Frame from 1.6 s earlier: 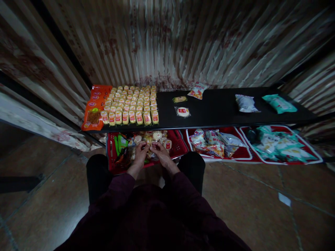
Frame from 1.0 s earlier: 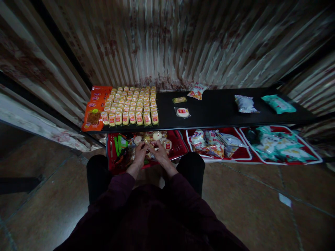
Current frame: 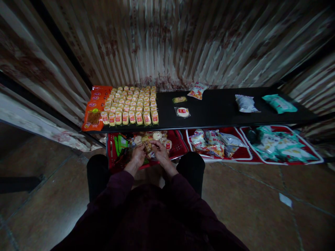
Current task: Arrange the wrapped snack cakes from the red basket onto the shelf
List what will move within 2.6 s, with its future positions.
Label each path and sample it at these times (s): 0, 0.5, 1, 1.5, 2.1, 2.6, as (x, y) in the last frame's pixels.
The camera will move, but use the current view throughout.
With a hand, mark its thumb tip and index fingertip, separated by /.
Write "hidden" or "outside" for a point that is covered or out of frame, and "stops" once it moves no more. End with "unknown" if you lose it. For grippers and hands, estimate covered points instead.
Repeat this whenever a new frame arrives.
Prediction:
yellow wrapped snack cake with red label: (148, 146) (147, 145) (149, 143) (155, 145) (160, 141) (163, 131)
left hand: (146, 144)/(146, 143) (148, 144)/(147, 144) (147, 144)/(146, 144) (152, 148)/(151, 143) (156, 146)/(157, 140) (158, 139)/(161, 134)
right hand: (152, 145)/(149, 143) (151, 147)/(147, 143) (149, 150)/(149, 142) (155, 145)/(155, 142) (162, 142)/(162, 138) (164, 136)/(164, 132)

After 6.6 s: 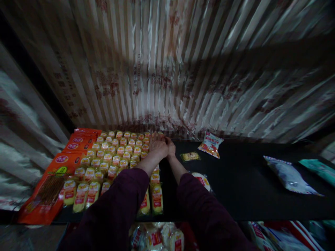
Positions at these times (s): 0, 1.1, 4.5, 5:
yellow wrapped snack cake with red label: hidden (164, 141) (158, 145) (158, 145)
left hand: (163, 144)/(164, 139) (161, 146)/(160, 138) (131, 240)/(127, 223) outside/(112, 241)
right hand: (164, 142)/(162, 137) (163, 141)/(161, 137) outside/(137, 227) outside

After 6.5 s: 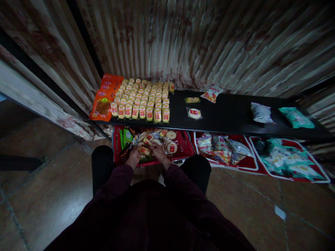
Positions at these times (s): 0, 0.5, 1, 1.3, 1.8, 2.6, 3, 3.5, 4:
yellow wrapped snack cake with red label: (144, 151) (146, 148) (146, 147) (146, 147) (148, 146) (148, 145) (148, 143) (146, 144) (149, 146)
left hand: (141, 146)/(140, 145) (142, 145)/(142, 144) (143, 146)/(140, 145) (143, 147)/(140, 145) (147, 150)/(145, 147) (149, 150)/(146, 147) (151, 147)/(149, 146) (148, 148)/(147, 147) (148, 148)/(147, 146)

